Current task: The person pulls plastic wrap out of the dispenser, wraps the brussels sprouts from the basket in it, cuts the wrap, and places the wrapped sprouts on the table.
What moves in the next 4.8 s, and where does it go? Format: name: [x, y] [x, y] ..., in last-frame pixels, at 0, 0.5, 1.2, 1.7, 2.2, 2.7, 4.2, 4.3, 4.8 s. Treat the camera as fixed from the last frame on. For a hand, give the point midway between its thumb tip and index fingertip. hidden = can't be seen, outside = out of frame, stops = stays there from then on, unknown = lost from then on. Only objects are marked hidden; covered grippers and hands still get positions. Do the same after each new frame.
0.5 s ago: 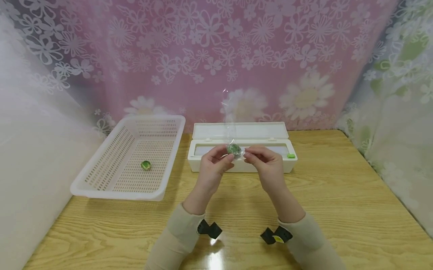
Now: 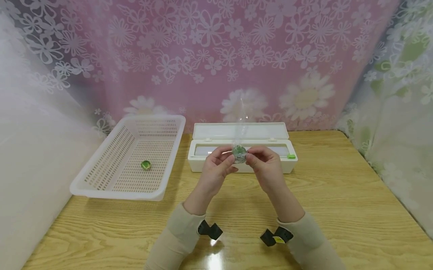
right hand: [252, 153] [244, 159] [248, 158] [247, 156] [248, 155] [242, 157] [242, 156] [243, 156] [251, 154]

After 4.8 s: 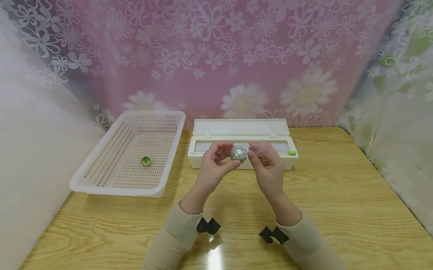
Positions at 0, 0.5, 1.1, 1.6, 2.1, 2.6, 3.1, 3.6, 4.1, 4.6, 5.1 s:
brussels sprout in plastic wrap: [238, 154] [232, 153] [239, 153] [229, 147] [230, 146] [238, 151] [239, 155] [236, 157] [241, 151] [238, 151] [237, 151]
left hand: [241, 154] [237, 156] [239, 153] [235, 148] [231, 144] [242, 151] [240, 156] [235, 153] [239, 150] [236, 144] [240, 148]
right hand: [253, 151] [243, 155] [251, 151] [241, 153] [249, 154] [250, 149] [249, 154] [247, 156] [248, 151] [243, 153] [242, 155]

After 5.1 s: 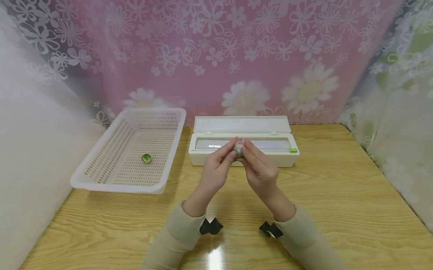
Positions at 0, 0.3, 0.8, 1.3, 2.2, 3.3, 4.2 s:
left hand: [241, 146] [243, 149] [241, 146] [238, 143] [240, 150] [242, 149] [246, 153]
right hand: [243, 152] [243, 154] [248, 148] [249, 146] [244, 154] [249, 154] [245, 155]

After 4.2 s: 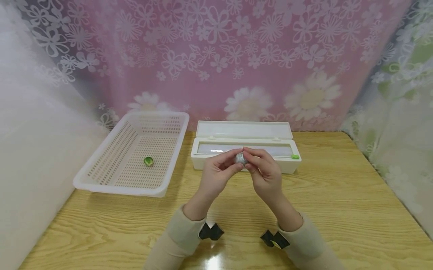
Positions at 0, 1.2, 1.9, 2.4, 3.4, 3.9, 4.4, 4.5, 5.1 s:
left hand: [247, 158] [245, 153] [245, 153] [242, 149] [244, 152] stops

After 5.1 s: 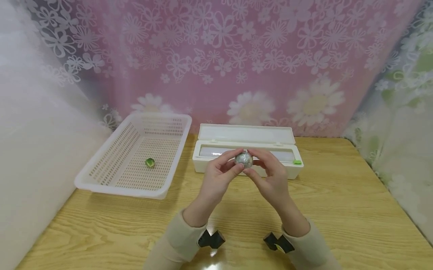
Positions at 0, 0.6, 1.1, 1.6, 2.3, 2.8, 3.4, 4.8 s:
brussels sprout in plastic wrap: [244, 160] [245, 160] [242, 163] [242, 159] [241, 159] [245, 159] [244, 166] [304, 170]
left hand: [248, 156] [244, 156] [245, 158] [244, 156] [242, 157] [245, 157] [247, 165] [215, 173]
right hand: [251, 162] [250, 163] [249, 164] [250, 163] [250, 163] [252, 160] [247, 169] [307, 171]

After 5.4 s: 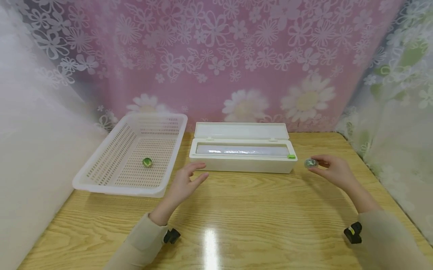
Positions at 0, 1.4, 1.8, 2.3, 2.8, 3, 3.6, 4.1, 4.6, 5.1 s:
brussels sprout in plastic wrap: [311, 164] [306, 175] [306, 175] [306, 175] hidden hidden hidden hidden hidden hidden
left hand: [212, 169] [211, 164] [209, 158] [206, 151] [204, 150] [205, 149] [206, 147] [204, 148] [208, 148] [205, 144]
right hand: [314, 163] [309, 170] [306, 164] [291, 156] [285, 155] stops

